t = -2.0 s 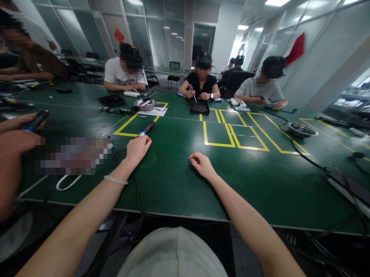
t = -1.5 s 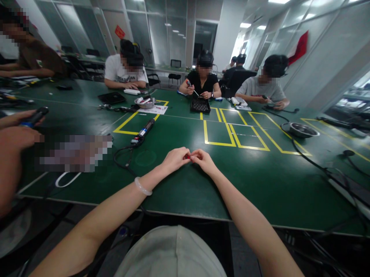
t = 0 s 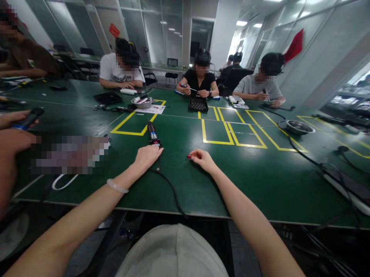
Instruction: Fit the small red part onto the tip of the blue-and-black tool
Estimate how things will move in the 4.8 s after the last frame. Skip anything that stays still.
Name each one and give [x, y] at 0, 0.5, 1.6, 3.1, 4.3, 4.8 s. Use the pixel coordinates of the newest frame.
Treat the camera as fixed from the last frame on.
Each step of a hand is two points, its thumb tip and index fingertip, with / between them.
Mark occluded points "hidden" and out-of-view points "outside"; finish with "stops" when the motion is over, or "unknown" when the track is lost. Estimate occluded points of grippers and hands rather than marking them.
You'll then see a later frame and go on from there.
blue-and-black corded electric screwdriver: [153, 136] [182, 148] [186, 150] [187, 149] [176, 141] [156, 134]
left hand: [163, 150]/[157, 153] [187, 168]/[180, 170] [189, 172]/[182, 174] [187, 165]/[181, 169] [175, 156]/[178, 153] [152, 145]/[155, 143]

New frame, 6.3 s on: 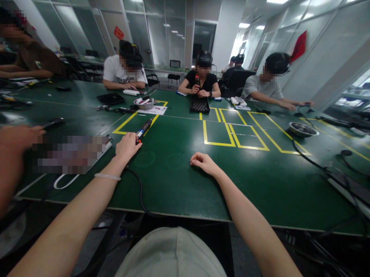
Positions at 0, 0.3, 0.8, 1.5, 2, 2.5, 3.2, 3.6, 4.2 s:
blue-and-black corded electric screwdriver: [142, 132] [142, 132] [142, 132] [142, 132] [141, 133] [150, 137] [185, 152] stops
small red part: hidden hidden [185, 155] [189, 159] [189, 159] [190, 159] [191, 164] stops
left hand: [142, 144]/[138, 140] [141, 142]/[138, 140] [183, 157]/[183, 155] [174, 153]/[174, 148] [137, 147]/[129, 153] [157, 153]/[149, 156] [187, 175]/[181, 177] stops

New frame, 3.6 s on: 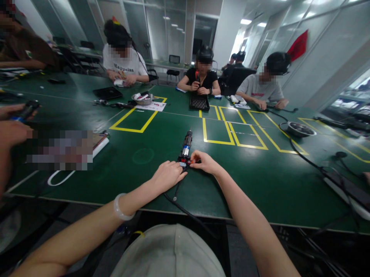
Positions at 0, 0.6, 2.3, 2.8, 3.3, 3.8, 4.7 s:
blue-and-black corded electric screwdriver: [186, 149] [185, 150] [139, 126] stops
small red part: [190, 162] [188, 162] hidden hidden [166, 141] [189, 158] [188, 159]
left hand: [186, 173]/[179, 174] [187, 173]/[180, 174] [138, 139]/[138, 132] [139, 140]/[135, 136] [166, 144]/[166, 142] [188, 162]/[187, 161] [131, 143]/[121, 147]
right hand: [190, 166]/[192, 161] [189, 164]/[190, 162] [191, 159]/[191, 160] [190, 158]/[191, 160] [191, 158]/[191, 160] [189, 161]/[190, 159] [189, 161]/[190, 159]

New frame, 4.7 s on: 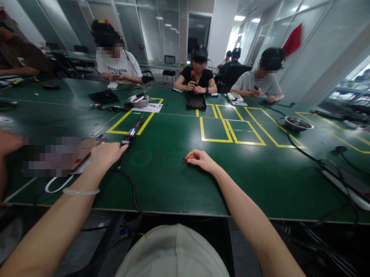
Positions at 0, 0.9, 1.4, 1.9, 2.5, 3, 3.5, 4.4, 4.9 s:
blue-and-black corded electric screwdriver: [133, 131] [172, 145] [182, 149] [183, 150] [183, 150] [183, 148] [179, 144] [137, 130] [135, 133]
left hand: [129, 146]/[118, 151] [181, 165]/[175, 166] [188, 172]/[182, 172] [187, 173]/[182, 173] [188, 173]/[183, 174] [194, 165]/[192, 156] [181, 159]/[183, 157] [139, 141]/[140, 138] [141, 142]/[135, 136]

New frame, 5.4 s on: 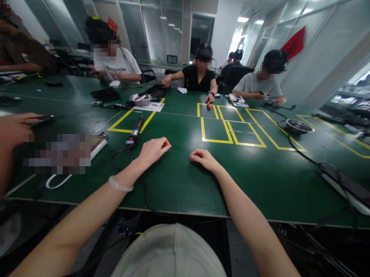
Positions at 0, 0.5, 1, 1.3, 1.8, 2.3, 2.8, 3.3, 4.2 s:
blue-and-black corded electric screwdriver: [136, 132] [136, 132] [136, 132] [136, 131] [141, 133] [170, 142] [185, 147] stops
small red part: [168, 144] [184, 158] [188, 156] [190, 155] [189, 156] [189, 156] [189, 159] [189, 158] [189, 155]
left hand: [170, 146]/[166, 146] [189, 161]/[183, 159] [173, 150]/[168, 147] [135, 144]/[126, 147] [149, 147]/[143, 147] [176, 160]/[171, 160] [188, 168]/[183, 168] [188, 155]/[186, 151] [192, 161]/[191, 156]

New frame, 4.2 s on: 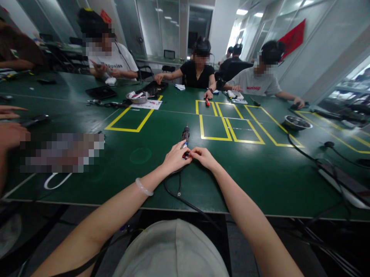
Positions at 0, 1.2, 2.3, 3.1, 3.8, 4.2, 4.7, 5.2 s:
blue-and-black corded electric screwdriver: [184, 144] [139, 128] stops
small red part: [188, 154] hidden [176, 144] [188, 154] stops
left hand: [191, 159]/[190, 154] [143, 139]/[142, 134] [179, 146]/[174, 143] [188, 158]/[188, 155] [188, 154]/[189, 156] [188, 155]/[189, 156] [152, 137]/[148, 131] [145, 142]/[138, 147]

